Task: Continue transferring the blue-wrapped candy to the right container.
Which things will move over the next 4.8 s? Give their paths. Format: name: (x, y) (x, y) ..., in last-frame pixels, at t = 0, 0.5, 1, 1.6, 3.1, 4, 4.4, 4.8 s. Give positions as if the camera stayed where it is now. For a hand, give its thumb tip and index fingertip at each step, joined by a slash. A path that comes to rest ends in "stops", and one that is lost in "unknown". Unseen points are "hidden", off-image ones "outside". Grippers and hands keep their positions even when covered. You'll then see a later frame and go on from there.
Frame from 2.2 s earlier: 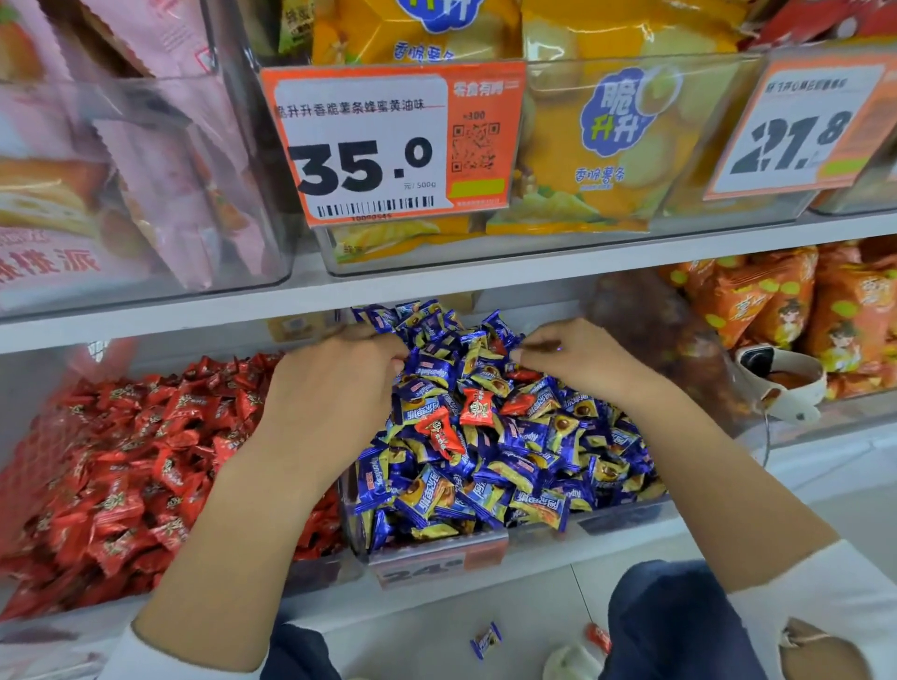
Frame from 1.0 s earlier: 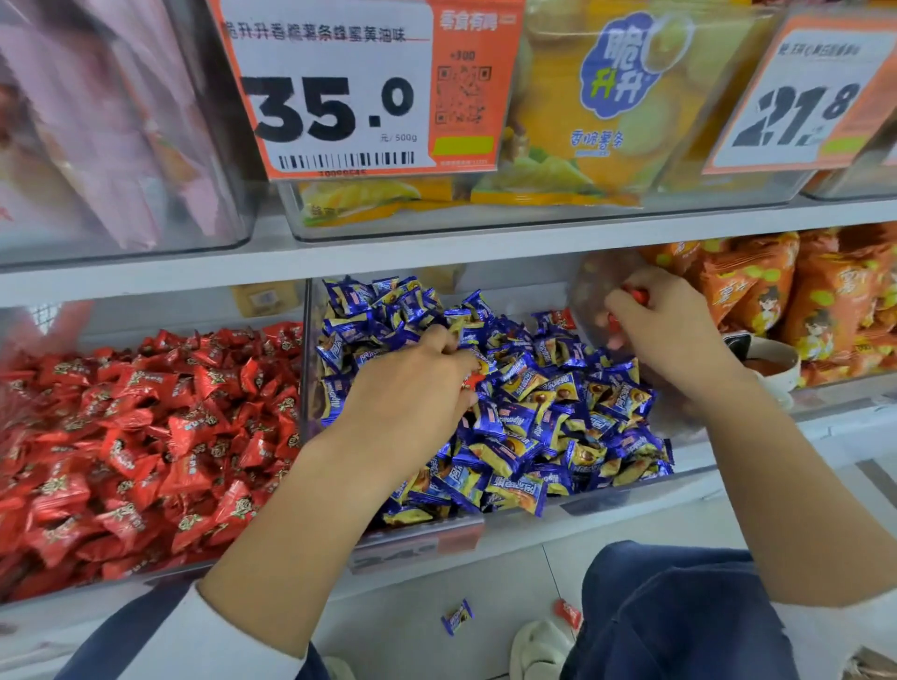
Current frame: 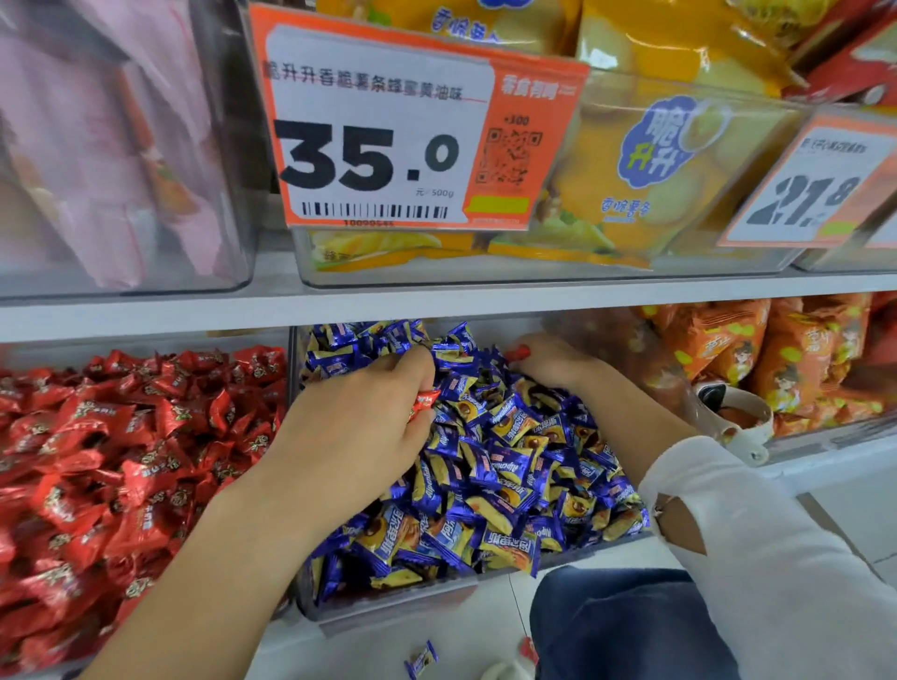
handful of red-wrapped candies: (423, 401) (421, 402) (420, 381) (418, 384) (464, 337) (355, 508) (38, 474) hidden
handful of red-wrapped candies: (519, 353) (509, 367) (520, 354) (512, 341) (592, 381) (524, 474) (268, 472) hidden
left hand: (441, 394)/(430, 372) (436, 393)/(424, 377) (432, 370)/(431, 350) (445, 370)/(429, 357) (458, 332)/(486, 313) (386, 524)/(366, 465) (83, 452)/(62, 448) (19, 426)/(40, 385)
right hand: (511, 360)/(511, 367) (500, 374)/(488, 354) (504, 365)/(503, 355) (494, 343)/(506, 341) (568, 379)/(557, 373) (489, 449)/(472, 446) (239, 432)/(218, 430) (127, 418)/(135, 377)

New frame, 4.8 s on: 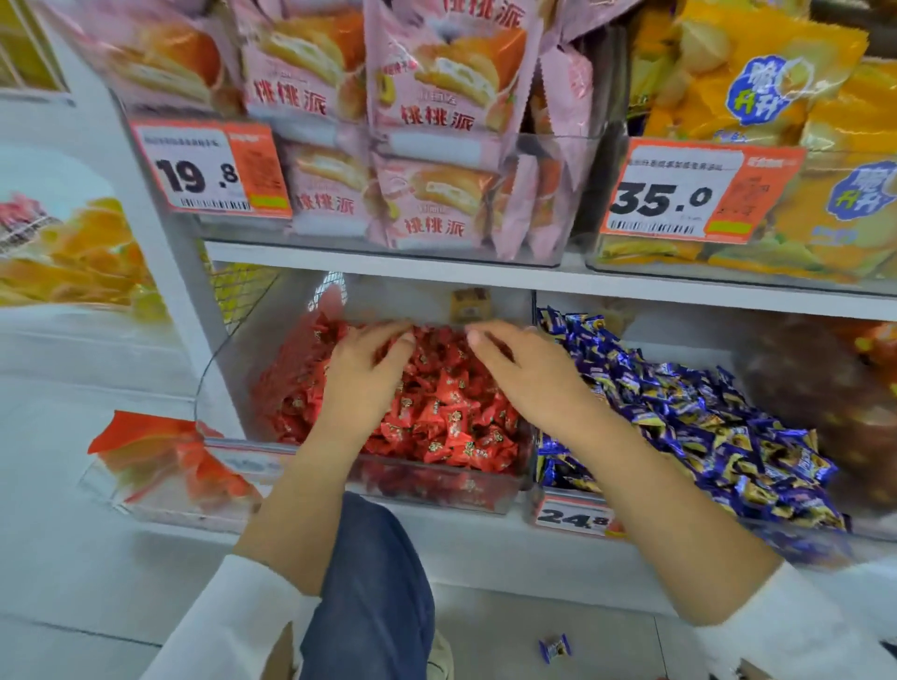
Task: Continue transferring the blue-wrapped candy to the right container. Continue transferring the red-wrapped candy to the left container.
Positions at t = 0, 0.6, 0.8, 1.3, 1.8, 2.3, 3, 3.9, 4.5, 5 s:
pile of blue-wrapped candies: (673, 423) (673, 423) (673, 423) (673, 428) (649, 426) (659, 426) (641, 397) (651, 393) (646, 397) (686, 416)
left hand: (416, 331)/(416, 316) (401, 398)/(406, 353) (429, 383)/(425, 353) (656, 470)/(697, 426) (659, 441)/(726, 452) (637, 370)/(653, 341) (709, 434)/(751, 435) (678, 505)/(709, 502) (691, 386)/(714, 361) (633, 436)/(685, 369)
right hand: (471, 334)/(464, 318) (521, 382)/(538, 337) (518, 380)/(537, 336) (768, 428)/(750, 414) (774, 531)/(771, 514) (800, 537)/(806, 511) (795, 531)/(835, 528) (797, 529)/(829, 528) (796, 527)/(823, 525) (789, 525)/(793, 507)

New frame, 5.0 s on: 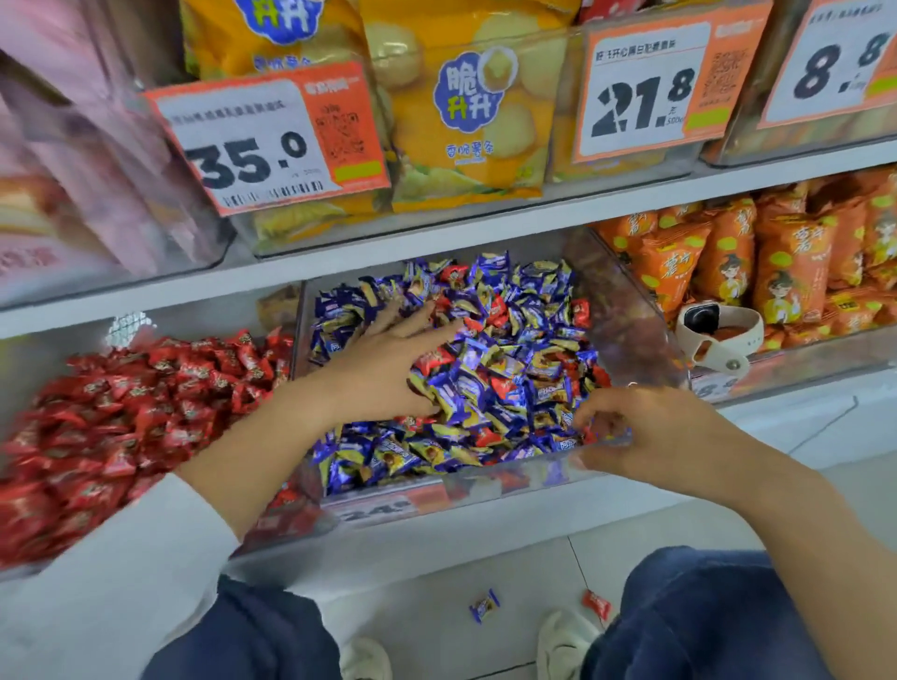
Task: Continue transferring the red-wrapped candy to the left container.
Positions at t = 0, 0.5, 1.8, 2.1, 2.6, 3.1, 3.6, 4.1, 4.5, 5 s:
handful of red-wrapped candies: hidden (424, 408) (429, 359) (462, 375) (465, 391) (383, 340) (429, 364) (422, 366) (445, 385) (450, 381)
handful of red-wrapped candies: hidden (517, 379) (541, 386) (540, 387) (498, 374) (495, 380) (482, 357) (491, 364) (511, 364) (516, 359)
pile of blue-wrapped candies: (462, 372) (444, 370) stops
left hand: (431, 405)/(463, 320) (419, 389)/(442, 367) (429, 353)/(447, 336) (494, 368)/(457, 391) (451, 386)/(474, 357) (409, 330)/(404, 342) (417, 364)/(431, 325) (421, 357)/(428, 344) (442, 390)/(440, 375) (437, 375)/(452, 361)
right hand: (567, 451)/(573, 430) (528, 379)/(519, 365) (511, 405)/(527, 390) (530, 374)/(554, 389) (485, 391)/(462, 364) (480, 389)/(491, 373) (454, 354)/(485, 370) (477, 367)/(500, 372) (491, 382)/(501, 376) (491, 374)/(518, 374)

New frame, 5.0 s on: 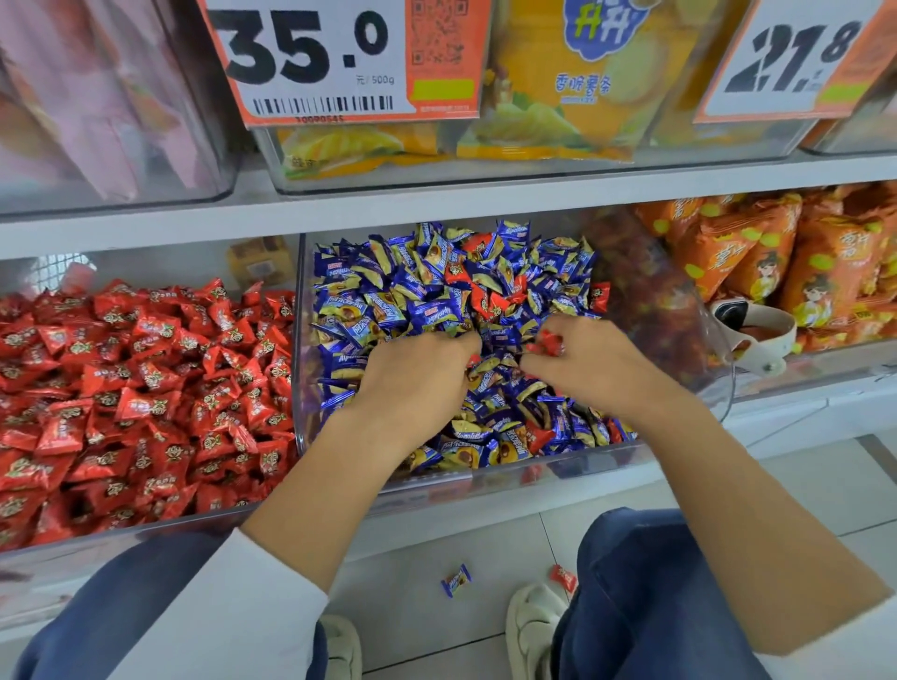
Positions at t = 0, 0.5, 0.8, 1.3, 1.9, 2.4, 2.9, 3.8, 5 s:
handful of red-wrapped candies: (471, 362) (195, 327) hidden hidden hidden hidden hidden hidden hidden
handful of red-wrapped candies: (547, 344) (435, 349) (122, 367) hidden hidden hidden hidden hidden hidden
handful of red-wrapped candies: hidden hidden hidden (477, 303) (522, 284) (472, 302) (422, 320) (465, 335) (428, 309)
handful of red-wrapped candies: hidden hidden hidden hidden (527, 412) (526, 354) (525, 304) (514, 271) (596, 298)
left hand: (459, 355)/(474, 340) (233, 310)/(220, 325) (48, 303)/(79, 299) (327, 338)/(344, 322) (495, 314)/(521, 282) (494, 315)/(484, 266) (422, 331)/(444, 288) (478, 335)/(458, 300) (441, 296)/(428, 303)
right hand: (519, 358)/(546, 360) (388, 358)/(379, 355) (59, 399)/(83, 315) (499, 372)/(494, 366) (522, 419)/(499, 387) (564, 275)/(550, 288) (526, 302)/(515, 280) (505, 267)/(494, 230) (568, 322)/(579, 300)

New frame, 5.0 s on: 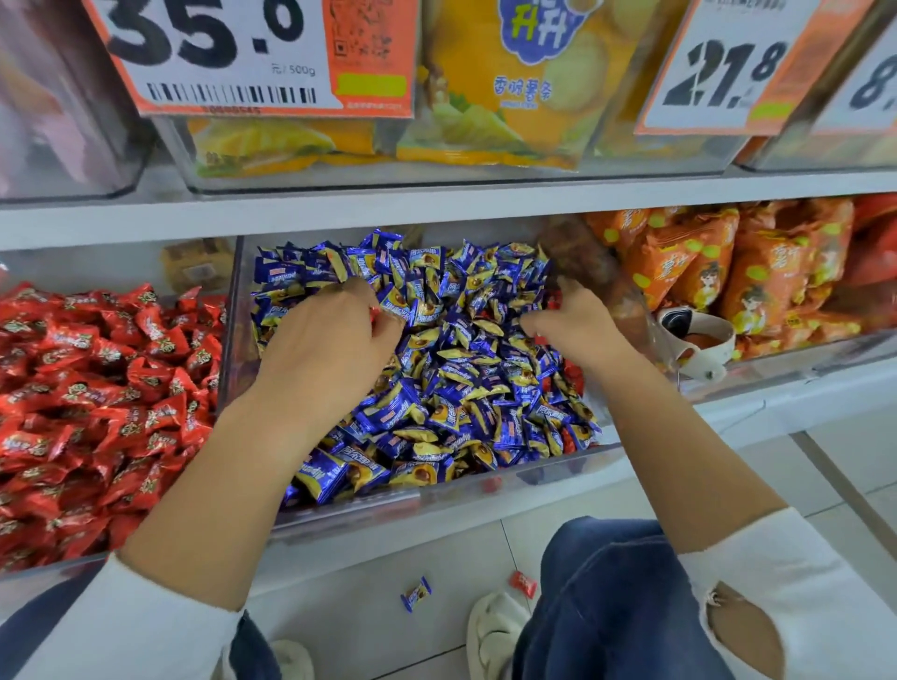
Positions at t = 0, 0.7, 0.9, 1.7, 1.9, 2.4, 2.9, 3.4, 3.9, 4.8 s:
handful of red-wrapped candies: (376, 318) (343, 309) (314, 312) (376, 339) (378, 328) (179, 314) hidden hidden hidden hidden
handful of red-wrapped candies: (549, 306) (467, 329) (511, 316) (495, 324) (512, 299) (389, 334) hidden hidden hidden hidden
pile of blue-wrapped candies: (428, 365) (415, 372) (417, 368) (417, 368) (417, 368) (417, 368) (417, 368) (417, 368) (393, 345) (412, 349)
left hand: (389, 304)/(376, 311) (361, 296)/(351, 299) (346, 292)/(323, 299) (360, 326)/(378, 309) (376, 329)/(392, 299) (212, 323)/(192, 266) outside (348, 327)/(368, 321) (556, 433)/(577, 436) (595, 420)/(604, 394)
right hand: (523, 330)/(534, 308) (439, 361)/(410, 304) (494, 346)/(456, 294) (480, 327)/(492, 339) (473, 300)/(513, 324) (354, 351)/(355, 333) (59, 354)/(95, 334) (655, 323)/(645, 322) (645, 357)/(659, 375) (654, 353)/(670, 364)

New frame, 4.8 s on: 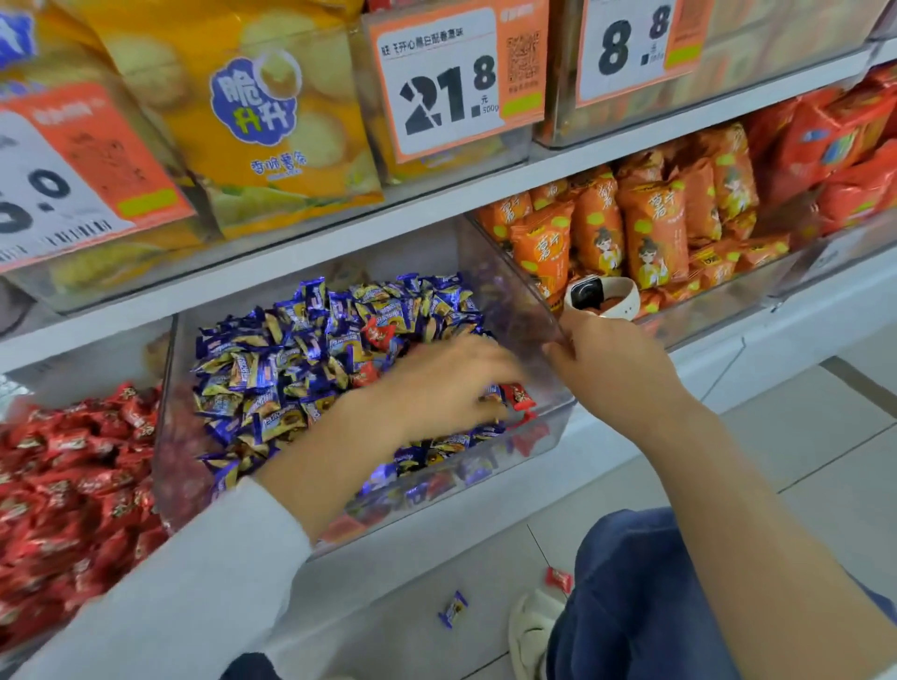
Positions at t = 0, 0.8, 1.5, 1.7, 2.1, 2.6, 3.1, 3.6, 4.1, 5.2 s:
handful of red-wrapped candies: hidden hidden hidden hidden hidden hidden hidden hidden (250, 351) (297, 380)
handful of red-wrapped candies: hidden hidden hidden hidden hidden hidden hidden (356, 355) (372, 364) (355, 375)
pile of blue-wrapped candies: (343, 381) (341, 384) (365, 398) (359, 381) (342, 376) (350, 377) (363, 388) (351, 401) stops
left hand: (511, 405)/(522, 378) (442, 356)/(456, 312) (396, 385)/(392, 325) (511, 407)/(528, 368) (457, 372)/(461, 336) (398, 340)/(396, 294) (369, 381)/(344, 343) (251, 346)/(265, 313) (255, 345)/(264, 330) (272, 372)/(288, 332)
right hand: (547, 329)/(565, 336) (547, 328)/(557, 323) (548, 328)/(563, 324) (551, 330)/(563, 328) (548, 330)/(557, 320) (556, 331)/(563, 321) (554, 319)/(565, 317) (401, 346)/(394, 349) (373, 353)/(366, 346) (335, 395)/(320, 356)

